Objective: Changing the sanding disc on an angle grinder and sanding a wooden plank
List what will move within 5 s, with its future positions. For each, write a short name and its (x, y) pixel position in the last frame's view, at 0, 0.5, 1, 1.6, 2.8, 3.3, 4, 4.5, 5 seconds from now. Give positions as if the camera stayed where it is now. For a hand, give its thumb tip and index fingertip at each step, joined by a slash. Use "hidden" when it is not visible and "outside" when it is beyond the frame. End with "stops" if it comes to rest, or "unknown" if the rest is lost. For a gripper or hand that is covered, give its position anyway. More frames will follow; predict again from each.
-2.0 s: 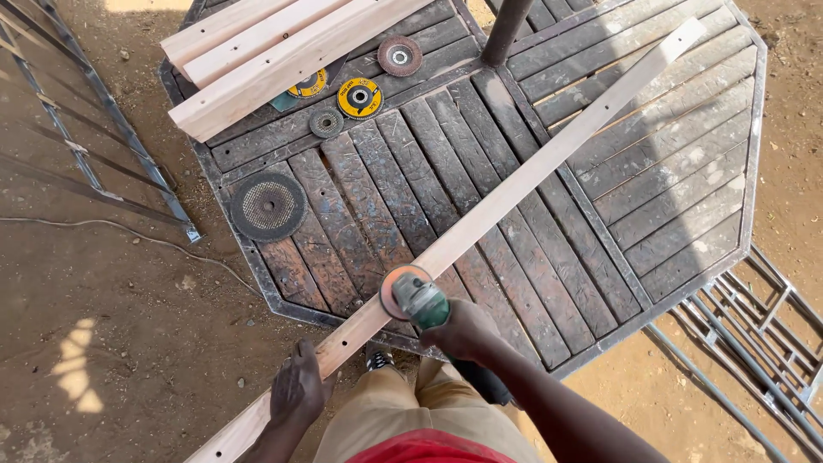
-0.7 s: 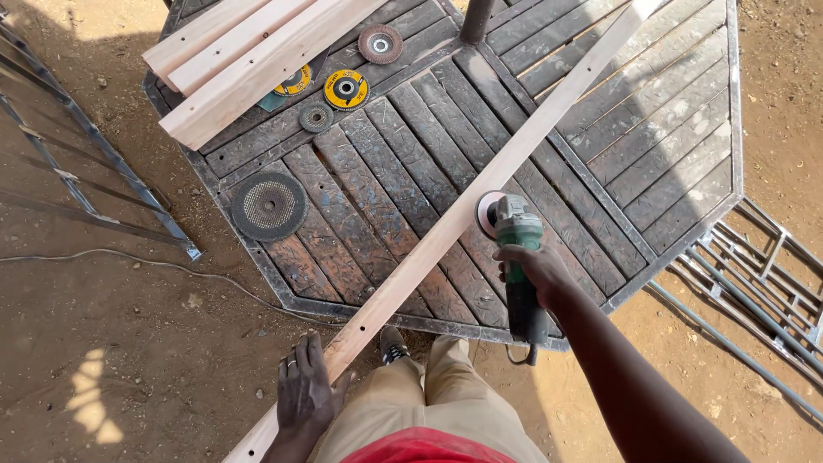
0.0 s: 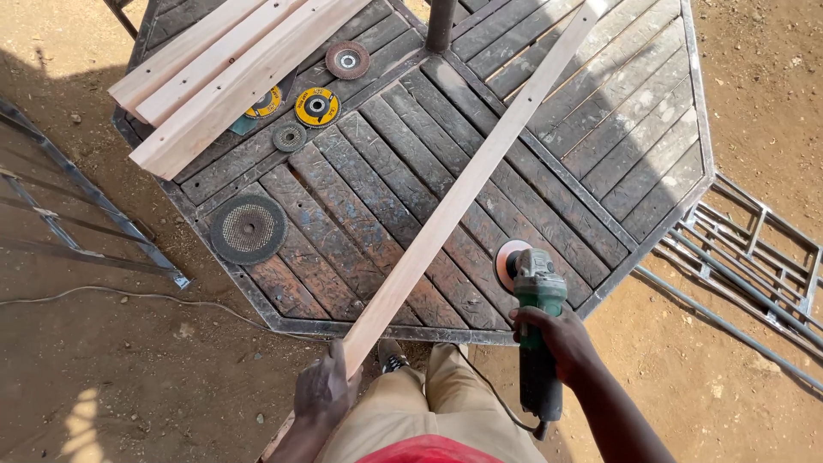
green angle grinder with orange sanding disc: (539, 315) (484, 307) (509, 207) (490, 228) (480, 252) (535, 160) (545, 161) (543, 140) (512, 183)
long pale wooden plank with drilled holes: (436, 233) (429, 238) (433, 233) (429, 237) (422, 247) (430, 237) (429, 237) (433, 232) (429, 242)
left hand: (361, 369)/(340, 348) (351, 333)/(330, 328) (347, 267)/(348, 295) (345, 267)/(350, 291) (348, 274)/(346, 289) (347, 272)/(347, 284) (349, 272)/(345, 287) (348, 269)/(345, 282) (346, 276)/(339, 287)
right hand: (513, 315)/(519, 318) (459, 323)/(475, 318) (486, 219)/(497, 214) (474, 245)/(481, 235) (470, 271)/(476, 256) (511, 173)/(521, 169) (522, 172)/(533, 170) (517, 150)/(530, 144) (497, 202)/(507, 194)

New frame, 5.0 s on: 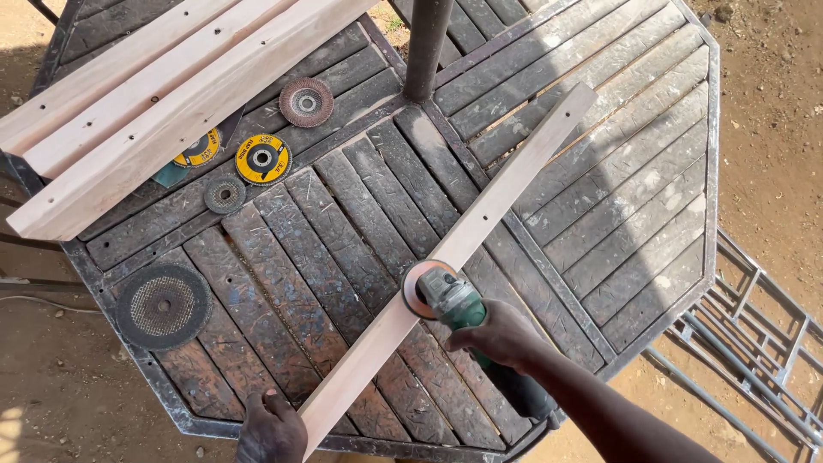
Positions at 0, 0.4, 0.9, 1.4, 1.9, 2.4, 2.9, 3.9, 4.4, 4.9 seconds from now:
green angle grinder with orange sanding disc: (471, 322) (534, 246) (553, 236) (484, 313) (453, 360) (509, 286) (385, 430) (376, 442) (359, 462) outside
long pale wooden plank with drilled holes: (379, 340) (379, 341) (379, 340) (377, 341) (372, 347) (373, 348) (363, 356) (354, 368) (354, 364) (349, 375)
left hand: (270, 388)/(264, 393) (269, 391)/(261, 397) (268, 387)/(265, 399) (268, 391)/(264, 401) (267, 392)/(262, 396) (267, 396)/(269, 399) (194, 442)/(217, 427) outside outside outside
right hand: (447, 348)/(463, 332) (507, 255)/(521, 255) (524, 241)/(544, 243) (460, 331)/(477, 319) (431, 391)/(447, 364) (480, 294)/(495, 291) outside/(380, 434) (348, 458)/(364, 458) outside outside

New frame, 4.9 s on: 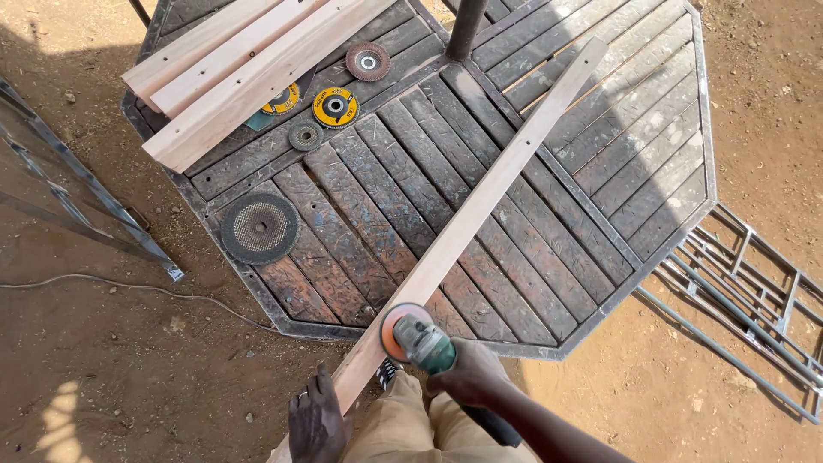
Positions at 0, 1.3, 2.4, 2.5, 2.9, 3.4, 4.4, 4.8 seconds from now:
green angle grinder with orange sanding disc: (441, 361) (605, 260) (624, 212) (617, 202) (567, 228) (612, 165) (591, 190) (619, 165)
long pale wooden plank with drilled holes: (423, 280) (411, 324) (426, 297) (426, 298) (425, 297) (431, 295) stops
left hand: (357, 402)/(321, 364) (418, 382)/(372, 334) (488, 255)/(460, 215) stops
right hand: (427, 393)/(442, 367) (580, 262)/(588, 260) (598, 214)/(609, 217) (593, 205)/(605, 205) (556, 241)/(563, 237) (586, 174)/(596, 176) (582, 202)/(585, 196) (597, 176)/(604, 173)

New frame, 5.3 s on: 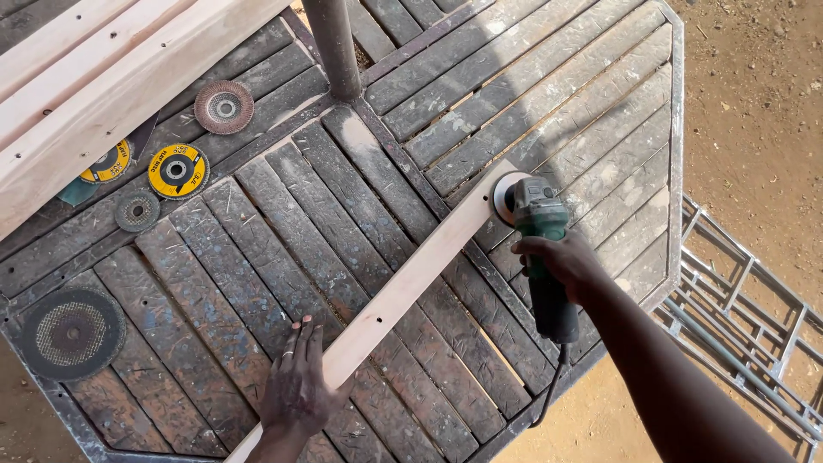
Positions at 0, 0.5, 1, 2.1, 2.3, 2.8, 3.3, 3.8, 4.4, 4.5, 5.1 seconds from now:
green angle grinder with orange sanding disc: (544, 247) (515, 264) (488, 295) (511, 268) (435, 374) (473, 339) (498, 311) (474, 330) (488, 297) (507, 266) (513, 253)
right hand: (512, 254)/(525, 253) (489, 280)/(502, 273) (470, 319)/(482, 305) (483, 289)/(499, 283) (425, 404)/(444, 376) (450, 366)/(467, 353) (465, 333)/(481, 329) (447, 349)/(466, 339) (463, 315)/(481, 313) (477, 284)/(493, 283) (485, 267)/(497, 265)

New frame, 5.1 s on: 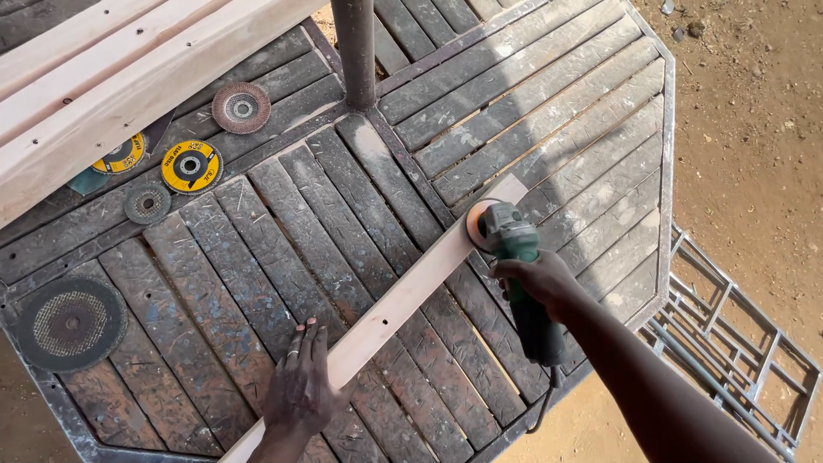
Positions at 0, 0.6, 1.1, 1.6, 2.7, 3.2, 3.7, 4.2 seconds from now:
green angle grinder with orange sanding disc: (519, 264) (512, 355) (589, 407) (559, 458) outside (375, 461) (396, 421) (408, 416)
long pale wooden plank with drilled holes: (260, 437) (259, 435) (333, 398) (342, 456) (300, 437) (315, 417) stops
left hand: (354, 379)/(323, 327) (354, 379)/(336, 346) (447, 323)/(428, 300) (477, 458)/(450, 418) outside outside/(349, 457) (427, 423)/(378, 408) (431, 427)/(391, 415)
right hand: (492, 276)/(503, 275) (489, 377)/(501, 367) (554, 424)/(556, 415) outside/(527, 442) (533, 244)/(546, 228) (513, 197)/(526, 196) (525, 188)/(533, 187) (526, 187)/(533, 186)

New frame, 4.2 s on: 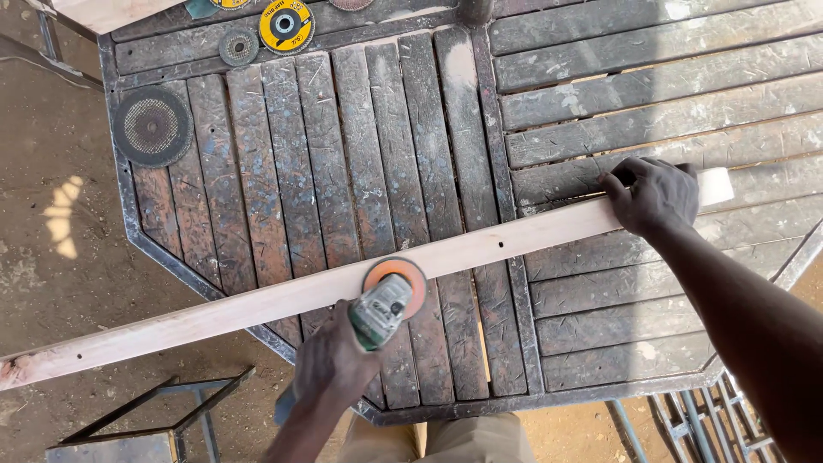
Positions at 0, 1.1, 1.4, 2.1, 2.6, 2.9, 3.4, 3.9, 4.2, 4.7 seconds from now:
green angle grinder with orange sanding disc: (364, 328) (219, 384) (362, 342) (178, 383) (442, 303) (329, 327) (503, 296) (479, 306) (512, 282) (252, 356)
left hand: (379, 348)/(350, 319) (251, 399)/(214, 384) (373, 363)/(343, 324) (214, 393)/(181, 381) (454, 333)/(419, 273) (355, 350)/(319, 328) (513, 320)/(483, 268) (485, 329)/(458, 281) (516, 307)/(492, 253) (286, 369)/(249, 357)

